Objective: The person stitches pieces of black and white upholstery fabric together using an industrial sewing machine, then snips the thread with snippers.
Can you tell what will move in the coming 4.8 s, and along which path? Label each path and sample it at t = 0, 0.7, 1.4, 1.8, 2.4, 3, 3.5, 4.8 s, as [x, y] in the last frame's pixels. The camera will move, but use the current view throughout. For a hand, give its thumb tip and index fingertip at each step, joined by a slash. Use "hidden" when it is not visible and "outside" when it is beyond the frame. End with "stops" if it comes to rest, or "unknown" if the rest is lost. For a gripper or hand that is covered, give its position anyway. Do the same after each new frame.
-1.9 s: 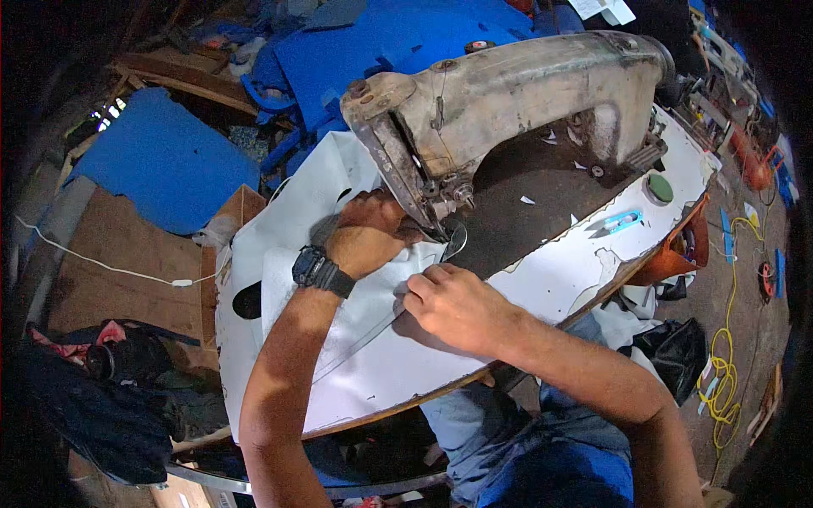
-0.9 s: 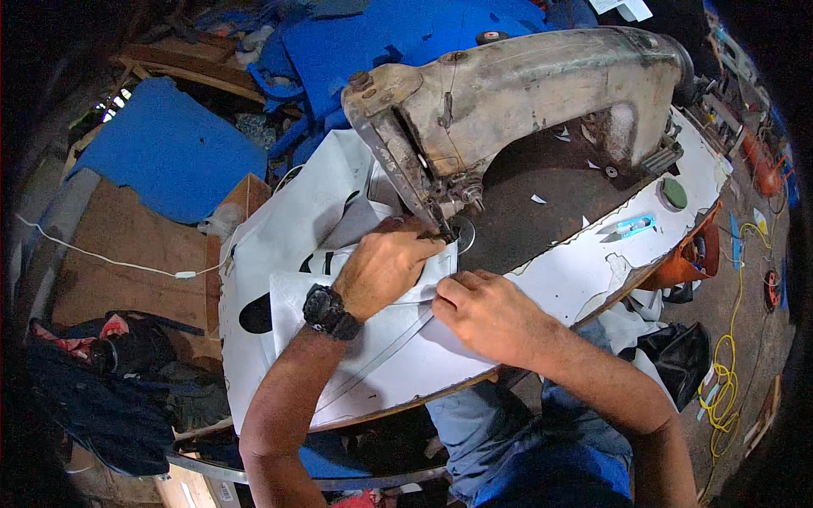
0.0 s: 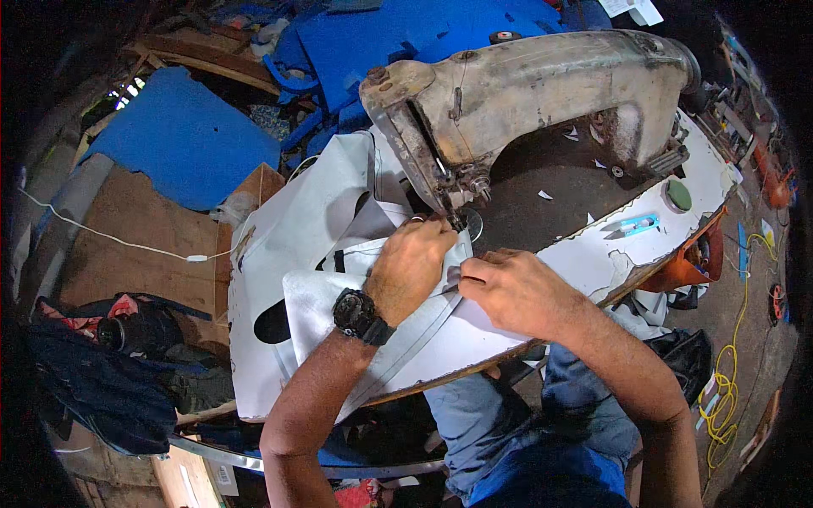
black and white upholstery fabric: [352, 267] [355, 272] [356, 277] [354, 275] [351, 276] [353, 282] [363, 266] [336, 234]
left hand: [436, 246]/[449, 236] [434, 243]/[447, 230] [419, 251]/[448, 233] [414, 242]/[438, 228] [432, 237]/[442, 225] [432, 231]/[436, 219] [412, 242]/[419, 232] [364, 281]/[388, 259]
right hand: [479, 302]/[472, 288] [490, 284]/[481, 276] [489, 284]/[484, 276] [482, 278]/[475, 271] [484, 268]/[479, 259] [489, 261]/[483, 247] [655, 14]/[655, 20] [641, 24]/[654, 47]

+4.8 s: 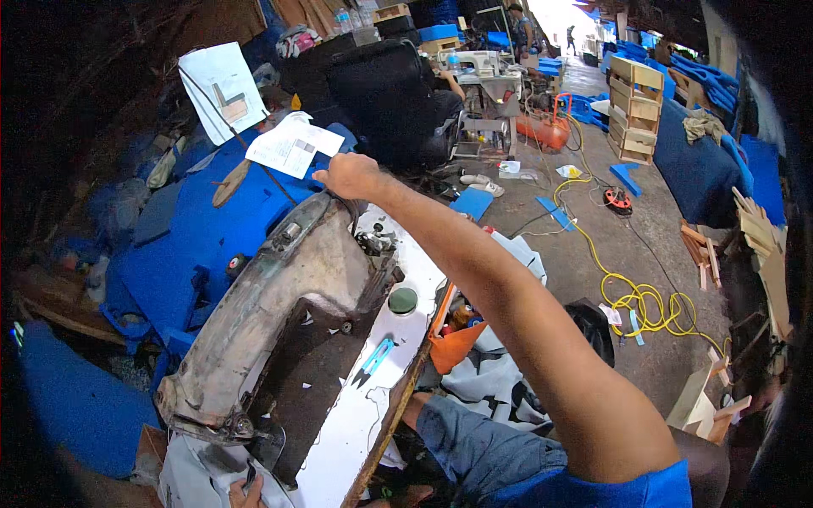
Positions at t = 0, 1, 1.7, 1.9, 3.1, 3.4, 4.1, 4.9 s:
black and white upholstery fabric: [216, 475] outside outside outside outside outside outside outside
light blue thread snippers: [373, 361] [363, 349] [299, 496] [300, 499] [333, 499] [342, 498] outside outside
left hand: [255, 496]/[258, 476] [297, 492]/[268, 468] outside outside outside/[304, 504] outside/[327, 500] outside outside
right hand: [315, 174]/[339, 178] [385, 347]/[369, 345] [310, 491]/[306, 480] [312, 494]/[306, 484] [326, 493]/[329, 496] [337, 502]/[341, 501] outside outside

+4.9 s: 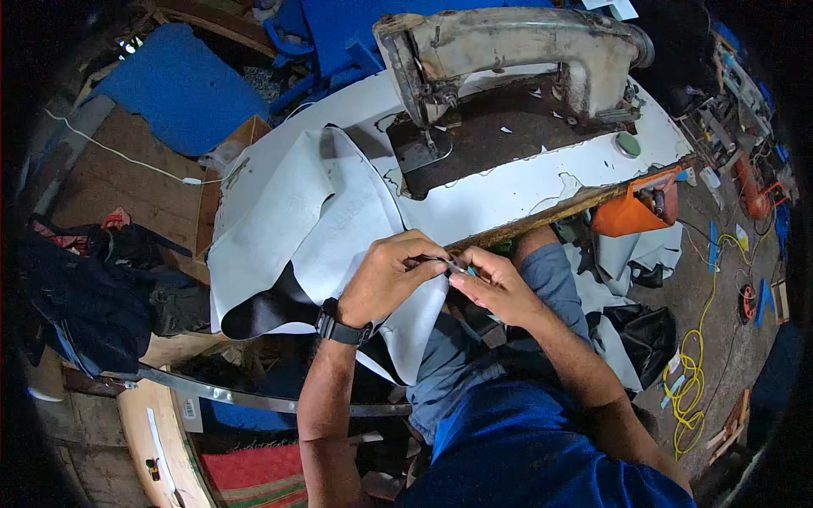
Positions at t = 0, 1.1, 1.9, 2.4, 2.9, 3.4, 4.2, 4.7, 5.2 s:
black and white upholstery fabric: [333, 241] [345, 222] hidden hidden hidden hidden [359, 180] stops
light blue thread snippers: [462, 268] [464, 268] hidden hidden hidden hidden hidden [606, 154] [606, 154]
left hand: [440, 267]/[445, 256] [420, 270]/[423, 261] [406, 250]/[404, 240] [409, 249]/[404, 235] [281, 221]/[274, 201] unknown
right hand: [452, 280]/[456, 282] [430, 278]/[439, 271] [392, 255]/[395, 243] [470, 192]/[474, 184] [548, 138]/[551, 136] [547, 142]/[564, 126] [560, 150]/[573, 133] [677, 111]/[694, 100] [519, 172]/[515, 152]

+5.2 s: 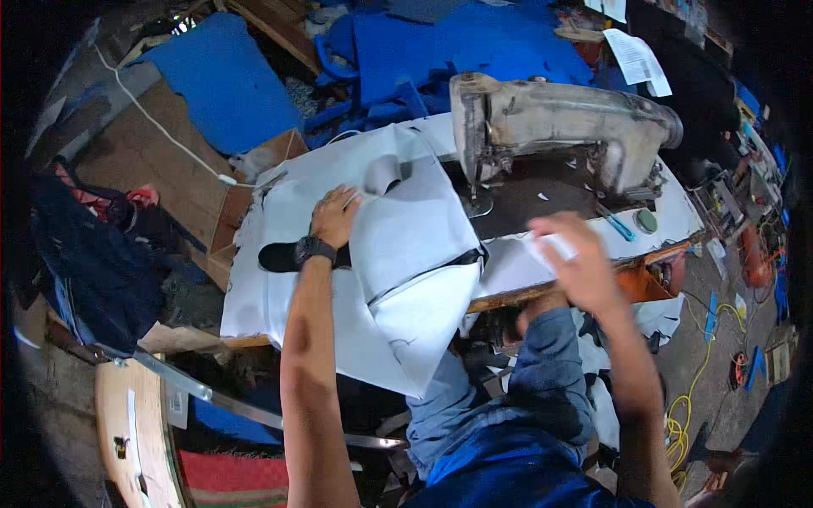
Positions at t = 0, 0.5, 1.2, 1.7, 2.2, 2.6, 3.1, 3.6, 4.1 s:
left hand: [350, 200]/[348, 194] [323, 205]/[321, 193] [317, 204]/[317, 193] [310, 203]/[305, 193] [312, 209]/[309, 195] [311, 209]/[312, 196] [317, 209]/[312, 197] [313, 210]/[309, 199] [321, 206]/[316, 193]
right hand: [547, 241]/[544, 222] [481, 226]/[492, 215] [469, 226]/[478, 219] [459, 220]/[467, 211] [463, 227]/[470, 218] [467, 231]/[475, 223] [464, 232]/[475, 223] [465, 233]/[475, 224] [475, 235]/[485, 225]

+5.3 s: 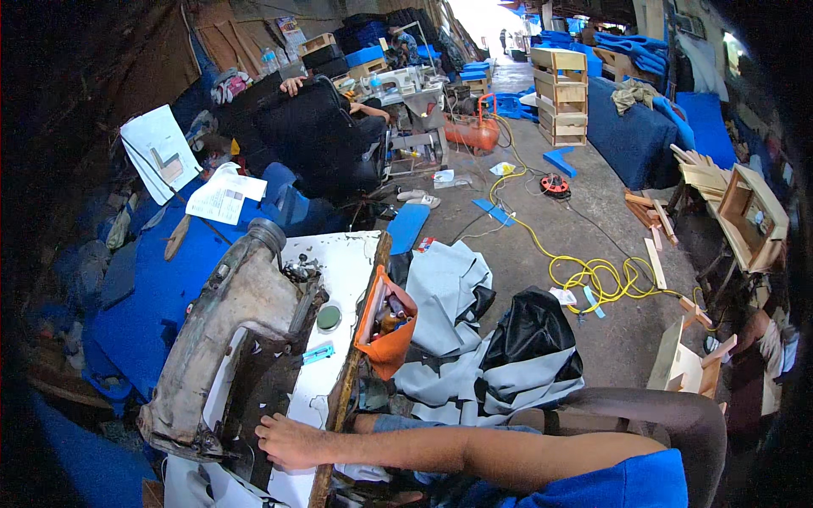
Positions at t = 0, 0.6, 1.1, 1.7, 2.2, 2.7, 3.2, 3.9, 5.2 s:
black and white upholstery fabric: [216, 486] [216, 486] [216, 486] [216, 486] [216, 486] [216, 486] [216, 486] outside outside
right hand: [273, 461]/[272, 448] [273, 463]/[271, 450] [273, 463]/[272, 450] [272, 463]/[270, 450] [272, 463]/[269, 450] [270, 463]/[269, 450] [276, 465]/[274, 451] outside outside

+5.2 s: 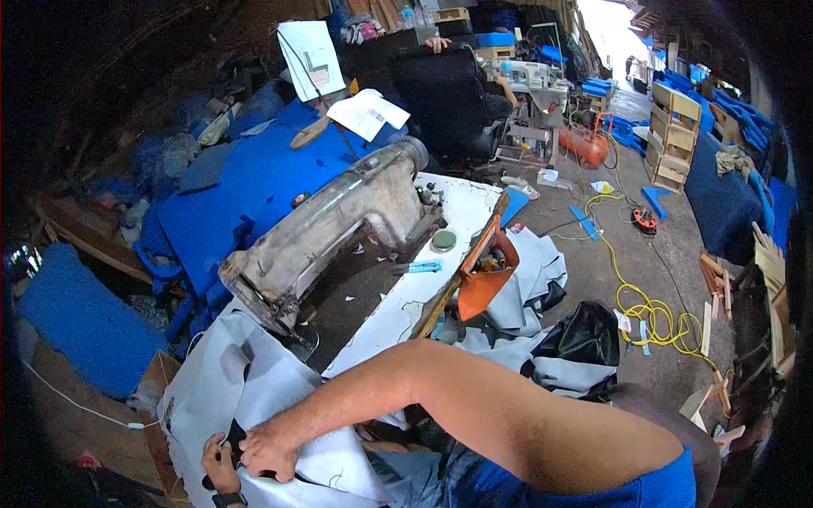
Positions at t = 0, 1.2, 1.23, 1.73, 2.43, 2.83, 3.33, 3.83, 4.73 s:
black and white upholstery fabric: [260, 413] [275, 409] [271, 413] [269, 413] [261, 402] [258, 419] [268, 445] [272, 433] [294, 391]
left hand: [224, 446]/[224, 456] [217, 453]/[211, 447] [225, 443]/[220, 438] [297, 416]/[278, 391] [283, 435]/[271, 411] [282, 425]/[274, 409] [284, 412]/[280, 406] [303, 371]/[297, 352] [301, 383]/[298, 372]
right hand: [285, 476]/[273, 470] [394, 389]/[381, 388] [391, 389]/[377, 388] [356, 407]/[320, 372] [348, 429]/[312, 399] [336, 408]/[305, 390] [368, 392]/[336, 386] [363, 399]/[330, 392] [327, 336]/[319, 340]

